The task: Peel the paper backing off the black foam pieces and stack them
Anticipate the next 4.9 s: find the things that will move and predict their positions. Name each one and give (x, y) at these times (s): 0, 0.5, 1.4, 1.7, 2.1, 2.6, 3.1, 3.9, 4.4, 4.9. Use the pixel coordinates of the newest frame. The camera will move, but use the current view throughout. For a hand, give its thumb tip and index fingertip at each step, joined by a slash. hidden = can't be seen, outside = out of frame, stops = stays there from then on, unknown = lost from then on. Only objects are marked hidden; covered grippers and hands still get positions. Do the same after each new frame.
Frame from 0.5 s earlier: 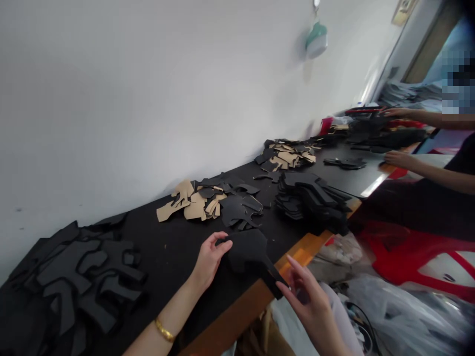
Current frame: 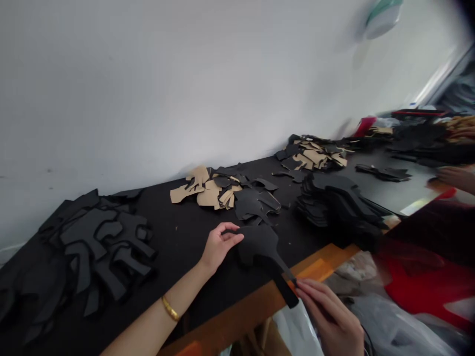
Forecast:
black foam piece: (260, 243) (255, 245) (254, 246) (255, 247) (258, 247) (260, 249) (260, 249) (261, 249) (260, 249) (247, 256)
right hand: (301, 295)/(295, 288) (293, 303)/(284, 293) (292, 298)/(285, 292) (292, 293)/(285, 282) (293, 291)/(283, 286) (294, 291)/(285, 289) (292, 291)/(284, 291) (299, 293)/(286, 292) (295, 302)/(283, 298) (244, 275)/(245, 243)

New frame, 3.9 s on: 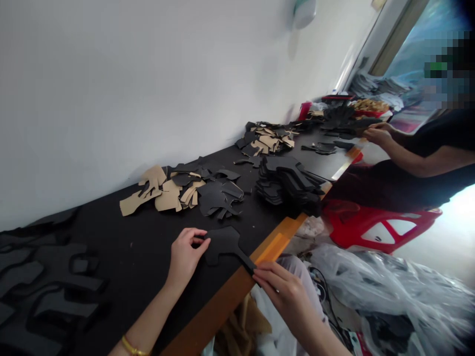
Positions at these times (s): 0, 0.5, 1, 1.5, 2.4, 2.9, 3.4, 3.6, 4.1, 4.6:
black foam piece: (224, 243) (223, 243) (211, 255) (211, 255) (211, 255) (219, 242) (239, 277) (239, 285) (226, 284) (247, 301)
left hand: (208, 238)/(206, 236) (208, 238)/(206, 236) (207, 238)/(206, 235) (204, 239)/(207, 237) (176, 235)/(175, 239) (216, 248)/(205, 233) (235, 264)/(222, 239) (237, 273)/(226, 251) (244, 290)/(236, 247) (249, 298)/(250, 274)
right hand: (260, 274)/(250, 277) (257, 284)/(249, 283) (212, 273)/(211, 241) (212, 274)/(206, 245) (215, 266)/(210, 239) (230, 241)/(225, 224) (260, 263)/(258, 247) (254, 259)/(255, 250) (253, 284)/(245, 292) (260, 265)/(262, 273)

